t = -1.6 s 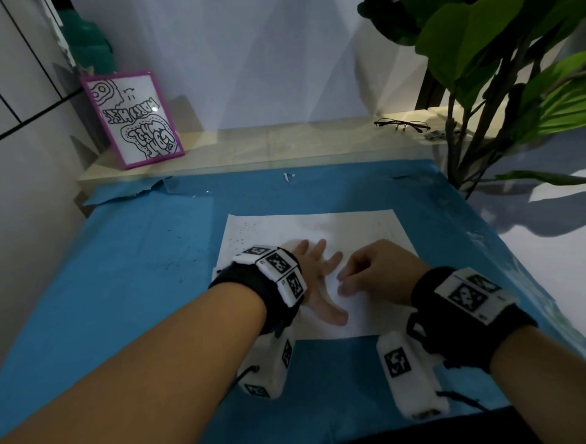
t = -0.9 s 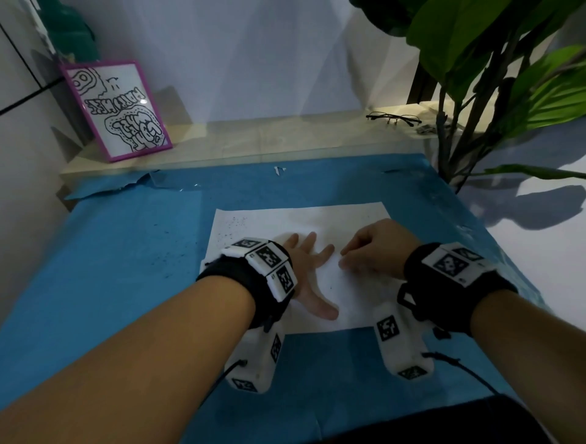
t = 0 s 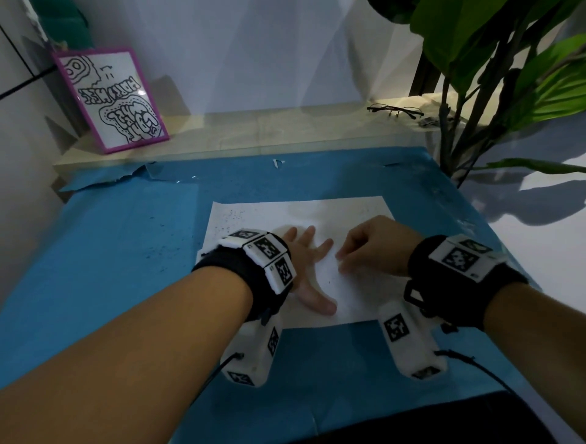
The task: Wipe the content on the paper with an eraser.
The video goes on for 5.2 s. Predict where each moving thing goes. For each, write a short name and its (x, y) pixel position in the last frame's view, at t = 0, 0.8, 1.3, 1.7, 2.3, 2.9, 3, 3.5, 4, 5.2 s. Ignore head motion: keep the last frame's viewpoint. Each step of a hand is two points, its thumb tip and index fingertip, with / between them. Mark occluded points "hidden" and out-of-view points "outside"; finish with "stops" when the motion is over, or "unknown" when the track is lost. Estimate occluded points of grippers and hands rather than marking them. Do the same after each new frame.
small white eraser: hidden hidden hidden hidden hidden (340, 275) (340, 269) (337, 278) (345, 297) (350, 280)
left hand: (330, 311)/(332, 236) (330, 312)/(331, 236) (330, 311)/(333, 237) (331, 310)/(331, 237) (352, 271)/(343, 237) (332, 300)/(329, 247) stops
right hand: (337, 264)/(337, 260) (344, 264)/(345, 261) (346, 257)/(348, 252) (357, 240)/(358, 236) (370, 246)/(369, 240) (338, 275)/(340, 268) (336, 277)/(339, 270) (333, 289)/(336, 282) (342, 302)/(340, 295) (347, 285)/(352, 280)

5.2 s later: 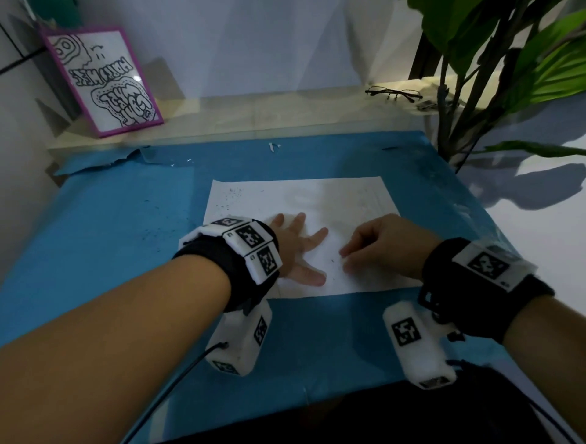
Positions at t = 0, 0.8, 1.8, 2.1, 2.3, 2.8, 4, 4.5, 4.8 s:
white sheet of paper: (302, 234) (302, 234) (305, 230) (343, 204) (335, 207) (298, 236) stops
small white eraser: (343, 259) (336, 264) hidden hidden hidden (365, 242) hidden hidden hidden
left hand: (325, 282)/(326, 228) (326, 283)/(326, 227) (325, 260)/(317, 228) (333, 250)/(318, 238) (344, 269)/(312, 263) (372, 348)/(367, 299) (335, 302)/(345, 226) stops
right hand: (341, 264)/(346, 259) (333, 271)/(338, 264) (362, 225)/(369, 227) (360, 229)/(364, 227) (359, 232)/(364, 231) (360, 239)/(364, 240) (345, 264)/(352, 264) (345, 253)/(348, 250) (348, 252)/(352, 252)

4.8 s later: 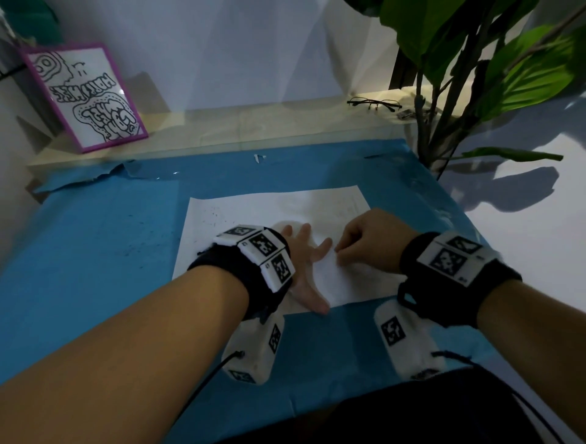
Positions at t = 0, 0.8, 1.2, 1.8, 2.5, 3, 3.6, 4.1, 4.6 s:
left hand: (323, 312)/(332, 237) (325, 311)/(331, 235) (325, 311)/(332, 237) (324, 313)/(332, 236) (319, 310)/(321, 230) (323, 247)/(313, 219) (336, 284)/(323, 221) (338, 288)/(326, 221) (338, 288)/(325, 220)
right hand: (332, 261)/(335, 261) (336, 280)/(336, 277) (339, 259)/(339, 255) (336, 251)/(337, 249) (330, 230)/(334, 227) (372, 216)/(371, 212) (338, 232)/(340, 227) (329, 242)/(329, 237) (332, 230)/(332, 224)

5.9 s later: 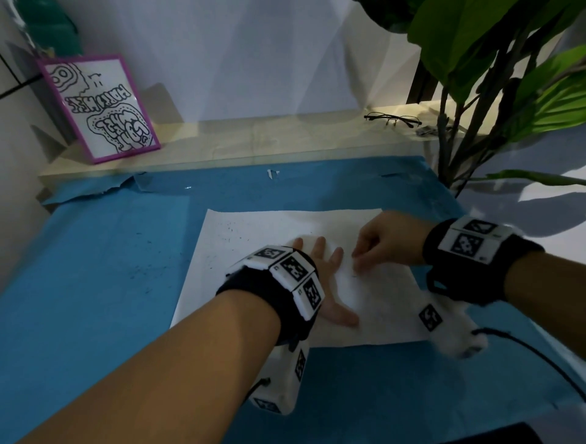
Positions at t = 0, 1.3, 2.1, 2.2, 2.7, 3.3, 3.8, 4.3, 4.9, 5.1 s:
white sheet of paper: (300, 273) (291, 304) stops
left hand: (356, 322)/(342, 244) (321, 268)/(305, 232) (363, 295)/(327, 232) (365, 295)/(327, 232) (364, 294)/(328, 231) (365, 294)/(327, 232) stops
right hand: (349, 266)/(351, 260) (381, 248)/(381, 250) (344, 242)/(347, 239) (357, 231)/(364, 230) (350, 224)/(357, 225) (364, 232)/(372, 233) (372, 216)/(380, 220) (354, 225)/(361, 225) (363, 235)/(371, 236) (349, 242)/(356, 241)

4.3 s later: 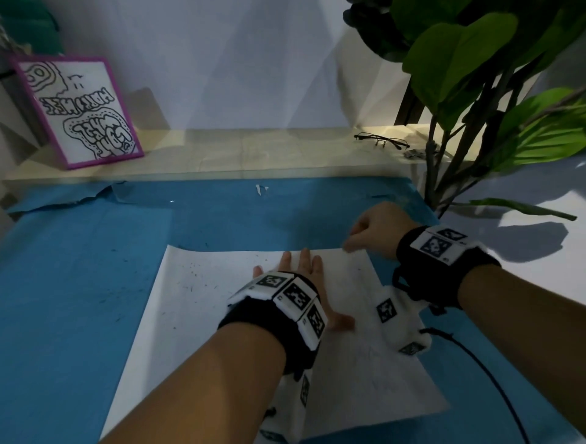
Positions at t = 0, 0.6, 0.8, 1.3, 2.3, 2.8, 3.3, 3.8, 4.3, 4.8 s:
left hand: (355, 321)/(317, 253) (358, 321)/(318, 253) (356, 319)/(318, 254) (355, 320)/(317, 253) (356, 275)/(366, 254) (340, 324)/(318, 257) (350, 335)/(323, 255) (356, 337)/(324, 256) (357, 338)/(323, 255) (362, 339)/(335, 260)
right hand: (343, 249)/(351, 249) (353, 259)/(360, 260) (338, 266)/(345, 265) (362, 252)/(370, 254) (368, 262)/(369, 266) (340, 263)/(342, 267) (338, 272)/(342, 274) (332, 270)/(337, 275) (336, 289)/(341, 289) (338, 290)/(343, 292)

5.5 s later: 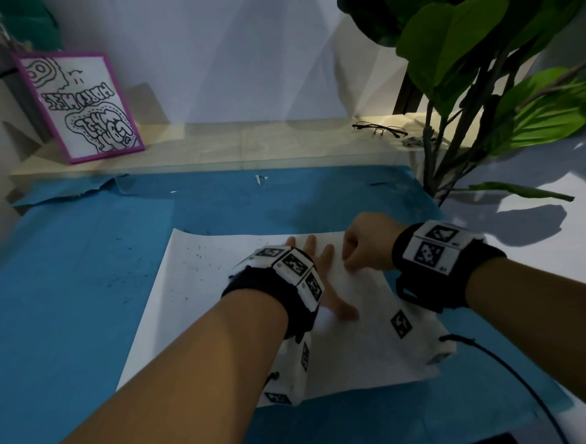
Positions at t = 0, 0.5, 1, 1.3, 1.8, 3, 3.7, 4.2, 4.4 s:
small white eraser: hidden hidden hidden hidden hidden (374, 218) (383, 250) (372, 249) (370, 250)
left hand: (358, 316)/(332, 242) (361, 316)/(329, 240) (360, 315)/(323, 238) (359, 313)/(321, 237) (350, 315)/(321, 239) (355, 315)/(320, 238) (360, 257)/(371, 237) (348, 277)/(348, 250) (305, 253)/(292, 216)
right hand: (344, 265)/(344, 264) (330, 253)/(331, 255) (338, 243)/(340, 242) (345, 243)/(349, 242) (339, 248)/(343, 247) (371, 211)/(375, 214) (386, 242)/(394, 237) (376, 243)/(380, 243) (369, 248)/(369, 247)

